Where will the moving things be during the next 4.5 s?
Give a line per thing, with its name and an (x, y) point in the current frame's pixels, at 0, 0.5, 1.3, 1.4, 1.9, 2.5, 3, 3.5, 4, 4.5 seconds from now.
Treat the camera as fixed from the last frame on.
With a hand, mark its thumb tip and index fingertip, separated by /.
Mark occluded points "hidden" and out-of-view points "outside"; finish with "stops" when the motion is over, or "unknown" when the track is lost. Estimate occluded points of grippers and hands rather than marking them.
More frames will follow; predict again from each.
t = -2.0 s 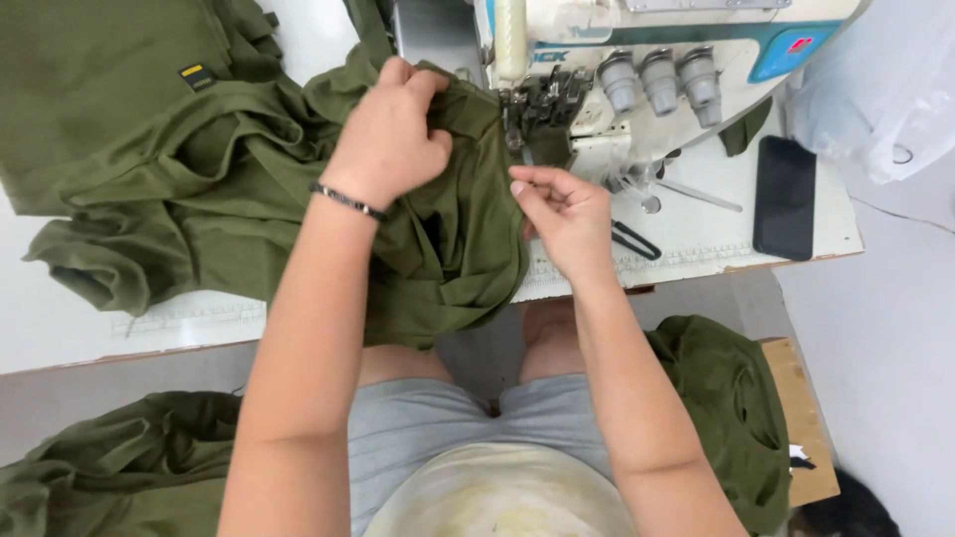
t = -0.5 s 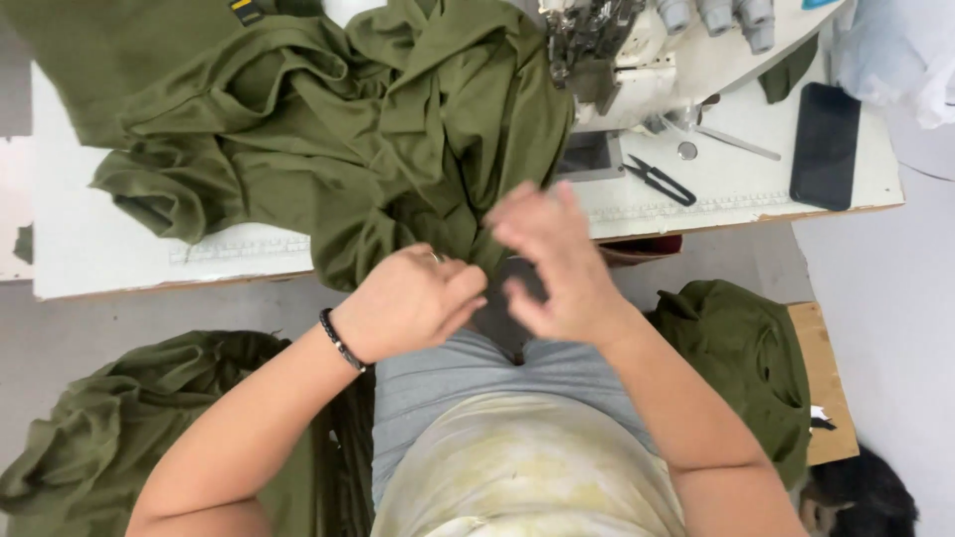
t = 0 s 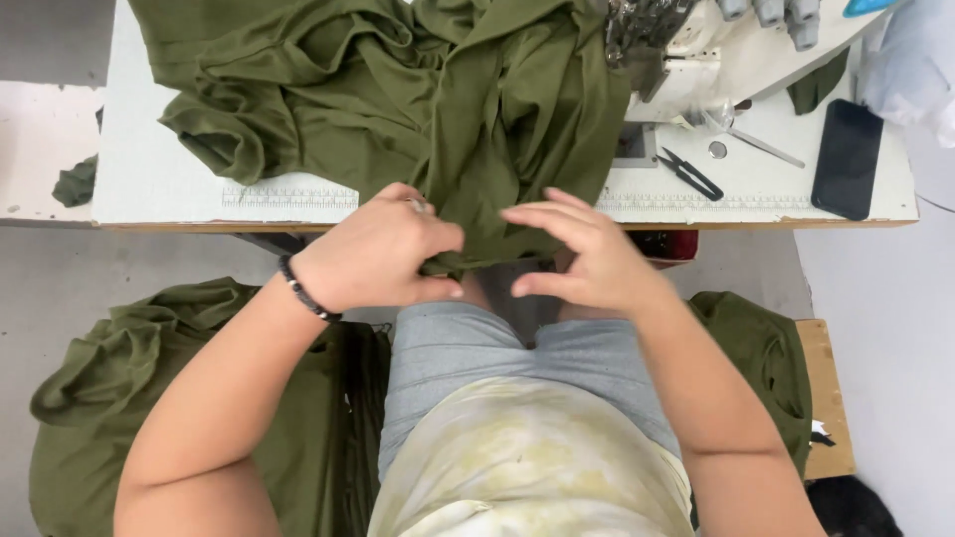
olive green shirt with hem band: (425, 112) (444, 119) (430, 122) (427, 114) (429, 112) (429, 122) (421, 127) (389, 143) (424, 167) (453, 163)
right hand: (512, 290)/(510, 222) (538, 90)/(544, 102) (500, 136)/(508, 145) (474, 128)/(481, 127) (433, 204)/(441, 164) (426, 264)/(432, 242) (429, 283)/(441, 275) (589, 189)/(580, 176) (591, 161)/(564, 159) (587, 121)/(606, 115)

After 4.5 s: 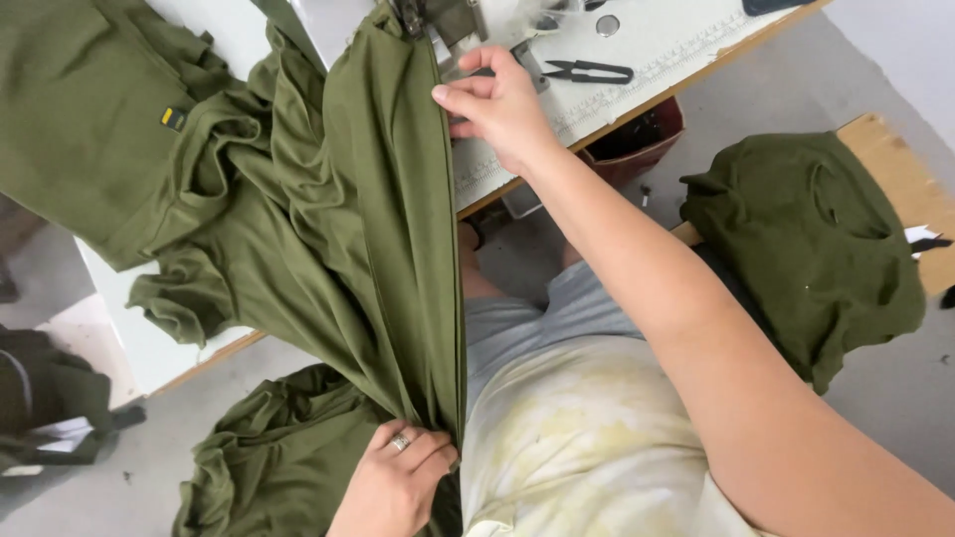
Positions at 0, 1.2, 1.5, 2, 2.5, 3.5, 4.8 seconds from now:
olive green shirt with hem band: (328, 216) (366, 185) (368, 200) (361, 215) (353, 215) (369, 226) (360, 188)
left hand: (432, 464)/(454, 459) (494, 405)/(505, 402) (493, 433)/(506, 437) (507, 397)/(508, 389) (500, 403)/(497, 389) (500, 403)/(501, 389) (520, 383)/(515, 371)
right hand: (439, 94)/(459, 72) (452, 147)/(459, 159) (466, 160)/(485, 179) (461, 175)/(471, 181) (478, 154)/(479, 137) (494, 212)/(490, 218) (473, 172)/(507, 160)

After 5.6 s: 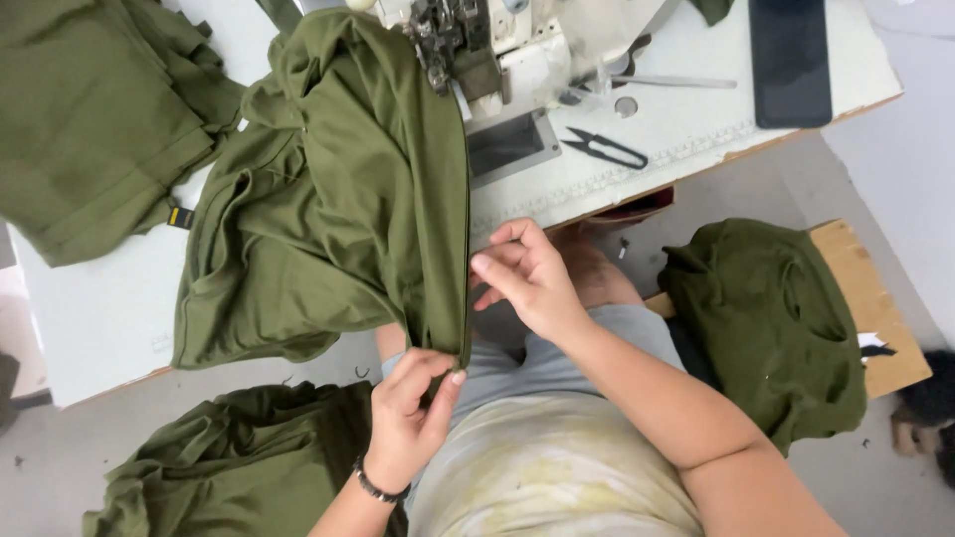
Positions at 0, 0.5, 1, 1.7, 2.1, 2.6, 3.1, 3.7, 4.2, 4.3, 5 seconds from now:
olive green shirt with hem band: (343, 201) (347, 214) (352, 214) (364, 205) (340, 196) (340, 192) (335, 178) (350, 209) (327, 166) (334, 177) (336, 181)
left hand: (457, 375)/(456, 371) (472, 370)/(467, 354) (476, 367)/(475, 356) (490, 368)/(486, 353) (482, 325)/(478, 311) (472, 241)/(468, 232) (462, 158)/(453, 156) (386, 104)/(412, 74) (441, 163)/(447, 166) (449, 189)/(454, 188) (460, 160)/(443, 137)
right hand: (481, 258)/(495, 245) (481, 265)/(507, 245) (483, 267)/(508, 246) (477, 254)/(492, 260) (469, 213)/(506, 201) (458, 154)/(494, 146) (469, 135)/(498, 133) (414, 212)/(400, 195) (468, 104)/(458, 80) (478, 114)/(482, 93) (466, 159)/(482, 153)

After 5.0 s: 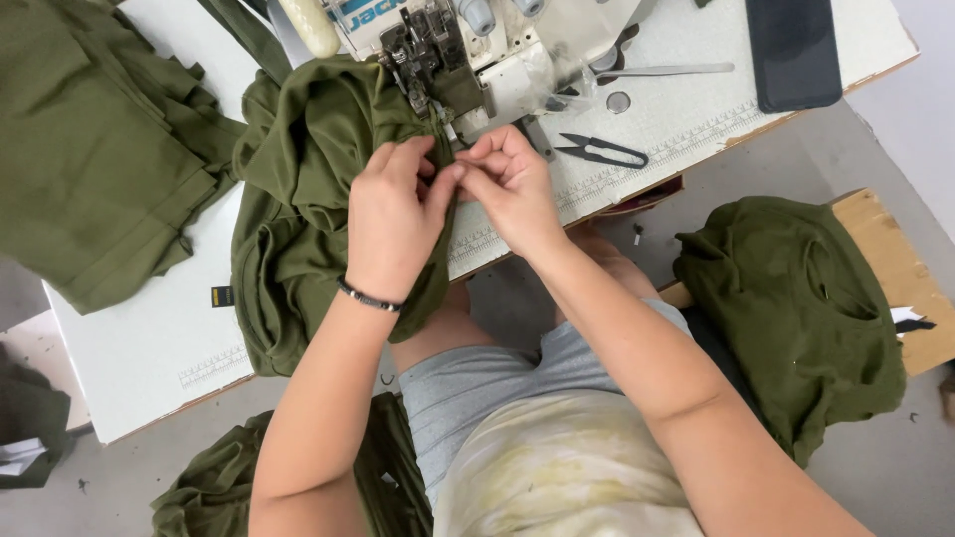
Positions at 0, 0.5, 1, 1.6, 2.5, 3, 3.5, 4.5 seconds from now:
olive green shirt with hem band: (328, 201) (316, 204) (334, 202) (361, 204) (344, 213) (342, 207) (342, 208) (325, 195)
left hand: (450, 168)/(430, 146) (403, 132)/(408, 131) (405, 115)/(402, 123) (407, 104)/(400, 119) (414, 140)/(405, 163) (413, 133)/(422, 130) (409, 134)/(424, 129) (437, 158)/(446, 124)
right hand: (457, 164)/(473, 156) (455, 169)/(455, 154) (438, 159)/(463, 111) (443, 155)/(477, 89) (454, 190)/(440, 161) (447, 187)/(452, 186) (452, 178)/(438, 160) (456, 165)/(489, 165)

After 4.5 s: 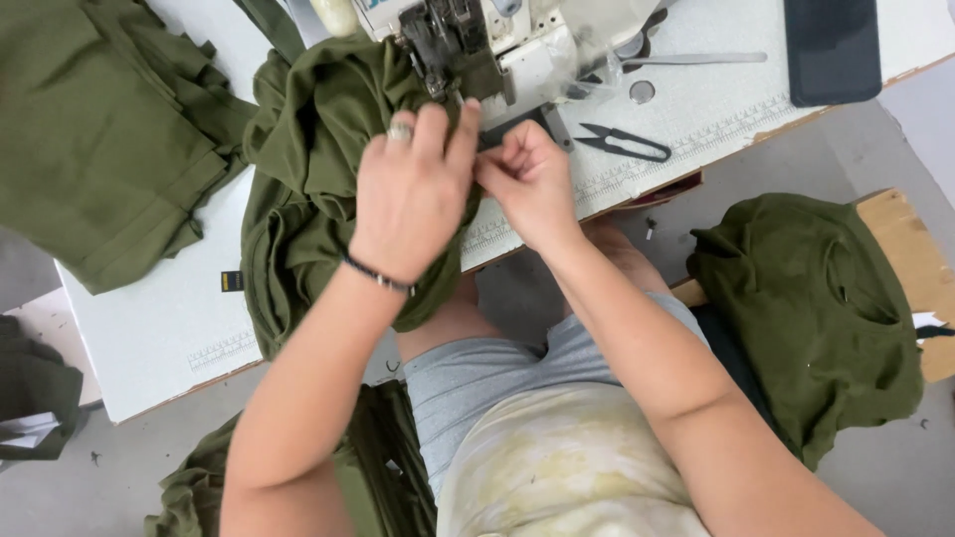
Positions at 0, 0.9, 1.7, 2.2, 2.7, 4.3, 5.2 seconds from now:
olive green shirt with hem band: (336, 186) (341, 195) (351, 222) (289, 268) (222, 198) (399, 267) (417, 272)
left hand: (452, 152)/(462, 117) (465, 208)/(450, 216) (111, 231)/(67, 239) (172, 400)/(189, 390) (54, 489)/(42, 456) (480, 528)/(494, 535) outside/(502, 536)
right hand: (470, 159)/(504, 160) (456, 128)/(498, 127) (471, 138)/(497, 143) (468, 276)/(473, 257) (320, 224)/(329, 193) (475, 156)/(489, 172) (456, 154)/(473, 183)

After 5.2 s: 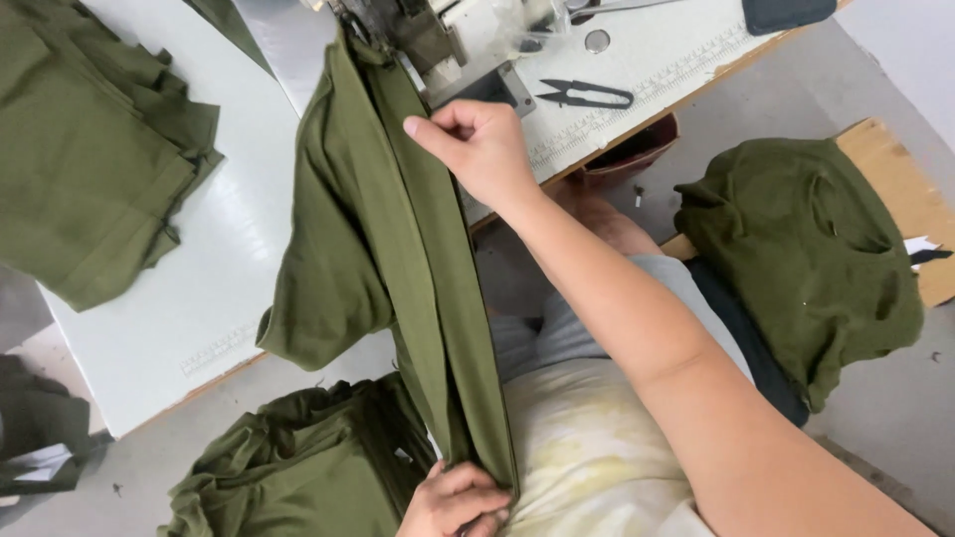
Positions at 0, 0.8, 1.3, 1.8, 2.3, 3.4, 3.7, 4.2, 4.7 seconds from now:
olive green shirt with hem band: (388, 246) (391, 246) (379, 237) (389, 221) (374, 187) (364, 174) (368, 163) (367, 160) (313, 190)
left hand: (505, 504)/(506, 501) (518, 460)/(523, 444) (503, 440)/(503, 432) (516, 442)/(519, 433) (504, 366)/(503, 355) (453, 279)/(449, 276) (458, 276)/(455, 271) (455, 241)/(452, 242) (351, 68)/(346, 84)
right hand: (411, 122)/(432, 150) (423, 138)/(458, 135) (469, 186)/(485, 178) (455, 198)/(468, 212) (424, 132)/(456, 118) (450, 154)/(472, 126) (455, 138)/(468, 125) (408, 95)/(441, 80) (320, 263)/(333, 230)

